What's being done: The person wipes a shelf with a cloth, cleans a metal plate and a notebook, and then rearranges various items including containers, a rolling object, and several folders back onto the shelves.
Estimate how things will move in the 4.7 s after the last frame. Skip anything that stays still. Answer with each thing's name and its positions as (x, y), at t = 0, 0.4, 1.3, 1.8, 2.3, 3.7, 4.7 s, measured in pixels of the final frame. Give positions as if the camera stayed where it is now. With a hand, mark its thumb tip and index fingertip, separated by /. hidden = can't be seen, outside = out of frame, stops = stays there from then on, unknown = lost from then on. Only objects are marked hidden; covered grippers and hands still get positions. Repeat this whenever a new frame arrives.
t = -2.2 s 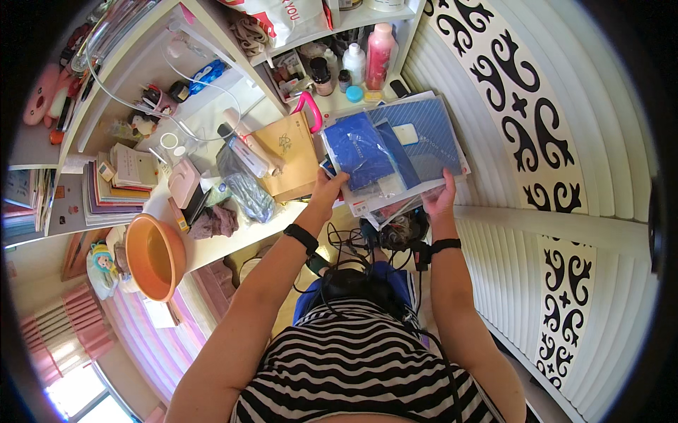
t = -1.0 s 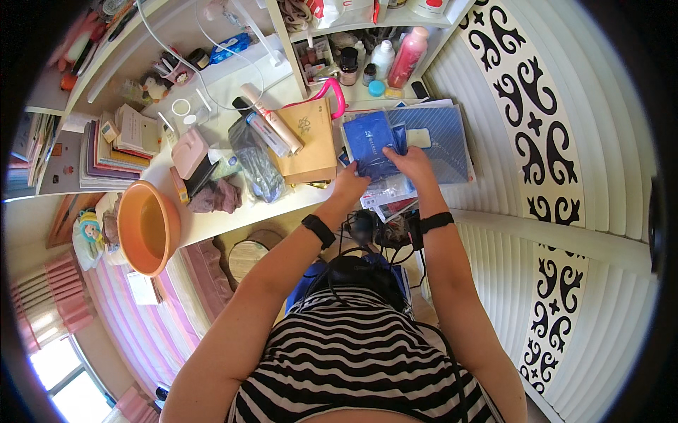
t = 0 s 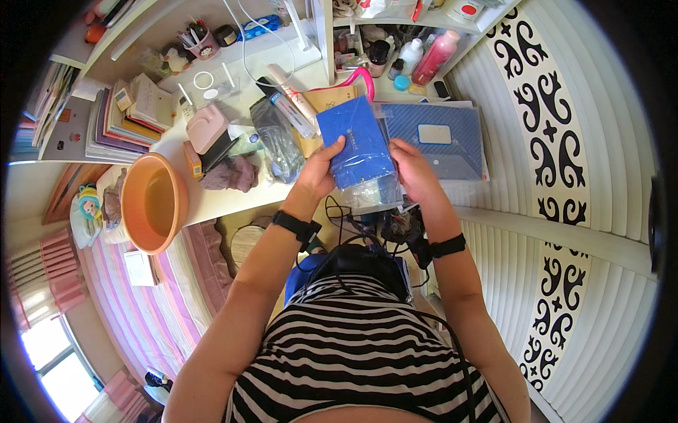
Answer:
blue booklets in clear plastic wrap: (357, 148) (330, 150) (294, 131) stops
left hand: (341, 148)/(352, 149) (319, 161)/(322, 154) (284, 137)/(277, 132) (325, 152)/(314, 137) (370, 188)/(373, 191) (382, 162)/(384, 175) (388, 155)/(393, 165)
right hand: (389, 154)/(378, 157) (381, 150)/(368, 157) (464, 184)/(460, 191) (467, 176)/(466, 181) (484, 172)/(485, 170) (458, 161)/(455, 159) (453, 179)/(450, 178)

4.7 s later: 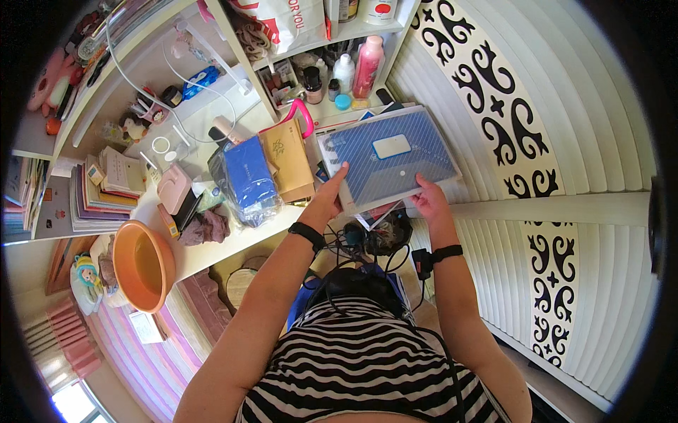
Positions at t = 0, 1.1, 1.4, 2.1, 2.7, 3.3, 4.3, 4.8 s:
blue striped plastic folder with papers: (390, 158) (317, 140) (180, 179) (115, 301) (123, 307) (135, 311) (130, 316) (147, 250)
mauve cleaning cloth: (204, 228) (204, 228) (202, 235) (197, 250) (127, 315) (151, 305) (195, 237) hidden
left hand: (348, 177)/(356, 186) (267, 195)/(263, 182) (153, 270)/(153, 250) (135, 367)/(133, 354) (145, 352)/(139, 342) (156, 353)/(150, 343) (149, 376)/(151, 364) (137, 336)/(146, 321)
right hand: (419, 183)/(416, 182) (439, 183)/(434, 188) (365, 194)/(363, 193) (197, 243)/(197, 236) (158, 322)/(150, 320) (179, 307)/(169, 311) (225, 250)/(220, 245) (379, 196)/(387, 193)

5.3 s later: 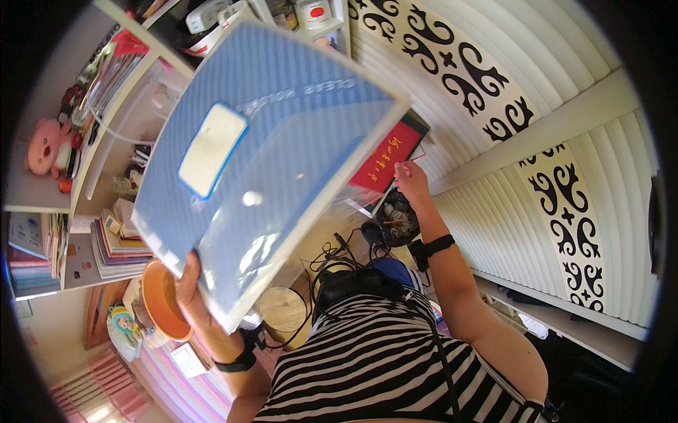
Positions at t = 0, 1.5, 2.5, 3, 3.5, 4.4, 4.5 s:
blue striped plastic folder with papers: (257, 164) (365, 155) (369, 151) (378, 166) (381, 185) (239, 184) (236, 193)
red gold-lettered certificate and folder stack: (388, 157) hidden hidden hidden (366, 156) (224, 154) (225, 172)
left hand: (194, 267)/(198, 247) (367, 206)/(356, 206) (349, 190)/(343, 186) (346, 215)/(332, 197) (339, 238)/(323, 213) (225, 236)/(214, 226) (228, 242)/(218, 231)
right hand: (399, 173)/(401, 180) (385, 116)/(395, 122) (388, 117)/(395, 124) (420, 138)/(417, 146) (425, 181)/(412, 161) (285, 169)/(278, 154) (279, 175)/(273, 160)

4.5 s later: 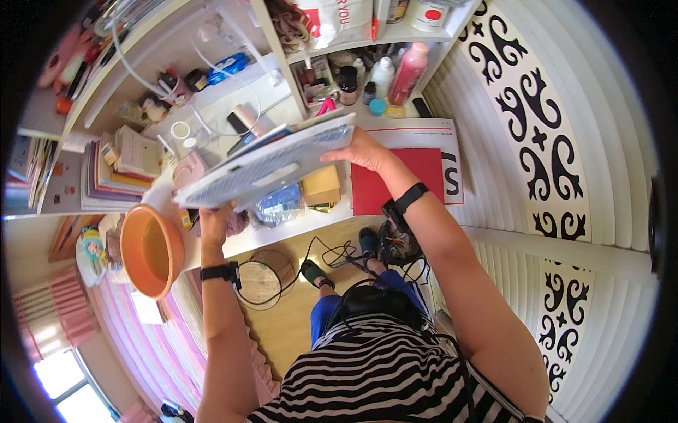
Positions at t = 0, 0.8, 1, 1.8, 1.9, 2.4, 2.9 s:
blue striped plastic folder with papers: (270, 167) (278, 176) (281, 173) stops
plain red folder: (400, 178) (400, 178) (400, 178) (411, 170) (425, 159) (423, 160) (429, 150)
large white printed envelope: (413, 141) (413, 141) (413, 141) (413, 141) (413, 141) (406, 193) (423, 195)
left hand: (238, 212)/(231, 194) (236, 212)/(233, 207) (242, 210)/(239, 206) (234, 213)/(219, 213) (231, 217)/(212, 217) (264, 238)/(240, 230) (301, 242)/(280, 226)
right hand: (327, 168)/(324, 147) (307, 168)/(313, 157) (312, 163)/(329, 147) (437, 197)/(447, 196) (445, 191)/(455, 189) (443, 185)/(448, 180) (451, 170)/(450, 159)

